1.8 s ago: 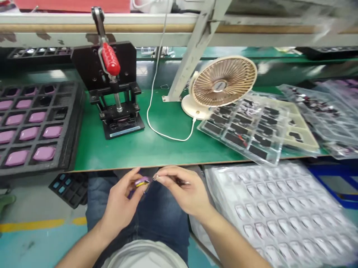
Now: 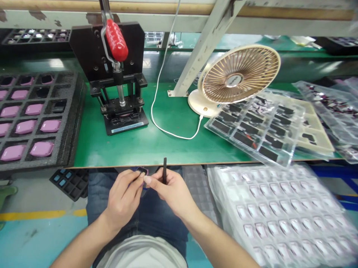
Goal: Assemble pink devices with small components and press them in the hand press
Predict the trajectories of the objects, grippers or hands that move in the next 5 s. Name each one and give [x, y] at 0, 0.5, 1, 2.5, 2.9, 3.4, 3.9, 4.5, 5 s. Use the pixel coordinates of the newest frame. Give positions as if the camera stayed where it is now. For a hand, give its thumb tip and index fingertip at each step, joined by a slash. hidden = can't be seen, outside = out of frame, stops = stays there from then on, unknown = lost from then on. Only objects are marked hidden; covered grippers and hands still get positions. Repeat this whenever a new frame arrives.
pink device with yellow battery: [142, 176] [144, 183] [158, 192] [131, 189] [131, 189] [137, 185] [137, 186] [137, 183] [139, 192]
black tweezers: [164, 172] [162, 178] [175, 194] [160, 183] [163, 188] [158, 205] [151, 212] [146, 194] [152, 204]
pink back cover: hidden hidden hidden [140, 176] [146, 180] [138, 183] [138, 184] [137, 181] [140, 190]
left hand: [139, 181]/[145, 178] [144, 185]/[150, 183] [157, 197]/[159, 193] [125, 187]/[131, 173] [124, 188]/[124, 177] [136, 193]/[131, 173] [138, 195]/[131, 177] [132, 181]/[131, 172] [135, 191]/[136, 184]
right hand: [145, 179]/[152, 183] [150, 179]/[147, 171] [166, 196]/[158, 183] [144, 181]/[140, 178] [144, 189]/[147, 181] [143, 194]/[139, 190] [146, 195]/[139, 190] [140, 190]/[139, 189] [144, 198]/[142, 195]

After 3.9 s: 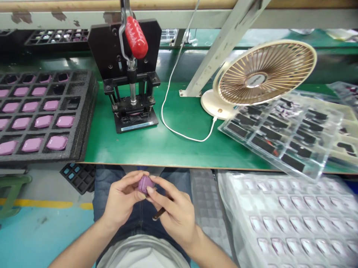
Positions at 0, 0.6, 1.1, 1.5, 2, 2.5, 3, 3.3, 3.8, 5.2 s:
pink device with yellow battery: [145, 185] [145, 182] [147, 192] [150, 183] [151, 189] [140, 139] [118, 147] [111, 156] [128, 114] hidden
pink device: hidden hidden hidden hidden hidden hidden [110, 113] [131, 113] [155, 124] [75, 91]
black tweezers: [159, 214] [154, 195] [160, 206] [164, 191] [162, 174] hidden hidden hidden [157, 134] hidden
red-handled press lever: [136, 38] [136, 38] [136, 38] [136, 38] [136, 38] [125, 53] outside stops
left hand: [146, 195]/[140, 176] [141, 181]/[139, 171] [144, 190]/[144, 183] [146, 184]/[144, 170] [137, 188]/[155, 184] [142, 137]/[146, 135] [118, 147]/[124, 144] [108, 159]/[109, 149] [122, 119]/[132, 114] [132, 125]/[132, 114]
right hand: [154, 195]/[147, 190] [148, 190]/[147, 188] [153, 198]/[150, 195] [152, 189]/[156, 195] [152, 180]/[158, 198] [132, 63]/[111, 37] [127, 70]/[125, 75] [135, 119]/[128, 113] [157, 127]/[153, 118] unknown

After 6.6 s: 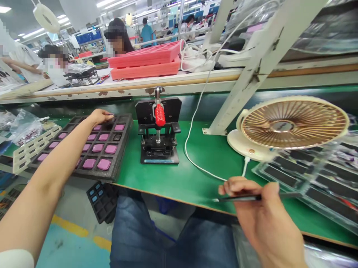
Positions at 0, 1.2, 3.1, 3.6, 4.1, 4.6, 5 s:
pink device with yellow battery: [110, 119] [159, 211] [171, 226] [173, 222] [175, 218] [177, 213] [170, 212]
black tweezers: [252, 197] [191, 242] outside outside outside [207, 241] [190, 230]
small metallic component: hidden hidden hidden hidden hidden [190, 242] [173, 228]
left hand: [117, 115]/[111, 115] [164, 212]/[170, 204] [169, 218]/[171, 212] unknown
right hand: [269, 181]/[233, 191] [168, 225]/[166, 218] outside [357, 163]/outside outside [197, 241]/outside [177, 225]/[179, 247]

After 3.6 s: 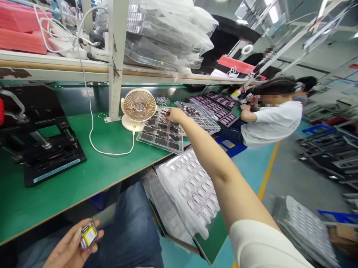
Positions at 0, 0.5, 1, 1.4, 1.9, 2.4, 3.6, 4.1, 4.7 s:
pink device with yellow battery: [85, 218] [84, 213] [84, 208] [76, 213] [78, 213] [82, 213] [114, 212] [109, 210] [115, 216]
black tweezers: [167, 114] [167, 111] [110, 208] [98, 212] [103, 217] hidden [196, 166] [197, 166] [137, 201]
pink back cover: hidden hidden hidden hidden hidden hidden hidden [195, 168] [117, 203]
small metallic component: hidden hidden [97, 223] [82, 226] [85, 220] hidden hidden hidden hidden
right hand: [164, 119]/[167, 117] [166, 113]/[167, 114] [100, 216]/[110, 233] [82, 220]/[93, 235] [88, 216]/[89, 221] [88, 220]/[92, 220] [190, 169]/[194, 168] [193, 166]/[196, 168] [123, 202]/[119, 204]

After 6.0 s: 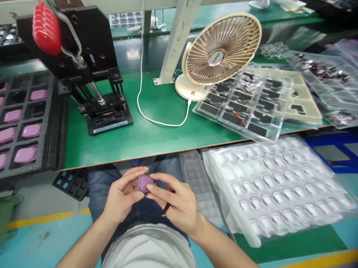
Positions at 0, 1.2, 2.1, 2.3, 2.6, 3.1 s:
pink device with yellow battery: [145, 185] [142, 183] [135, 183] [131, 181] [114, 137] [114, 135]
black tweezers: [166, 208] [156, 195] [148, 169] [144, 167] [132, 90] hidden
pink back cover: [145, 183] [142, 182] [137, 181] [133, 178] hidden hidden
left hand: [145, 194]/[143, 173] [139, 184]/[140, 178] [129, 183]/[137, 179] [124, 181]/[135, 175] [112, 141]/[119, 137] [111, 135]/[117, 133]
right hand: [152, 193]/[147, 187] [146, 189]/[142, 184] [136, 173]/[147, 183] [131, 171]/[143, 185] [96, 94]/[100, 99] unknown

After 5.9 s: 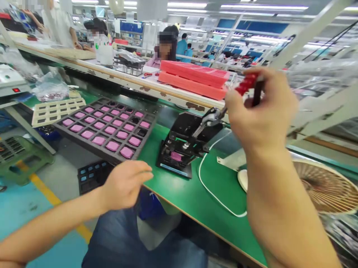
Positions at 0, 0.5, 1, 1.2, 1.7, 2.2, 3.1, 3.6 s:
pink device with yellow battery: hidden hidden hidden [128, 113] [173, 188] [180, 205] stops
black tweezers: [258, 92] [240, 175] [240, 222] [238, 227] [215, 225] [214, 241] [208, 251] [236, 220]
red-handled press lever: [246, 84] [214, 132] stops
left hand: [140, 176]/[156, 174] [138, 108]/[134, 107] unknown
right hand: [230, 94]/[233, 77] [223, 156]/[224, 147] [258, 218]/[227, 210] [228, 216]/[216, 208] [196, 213]/[198, 208] [192, 221]/[197, 216] [186, 225]/[192, 219] [223, 204]/[223, 198]

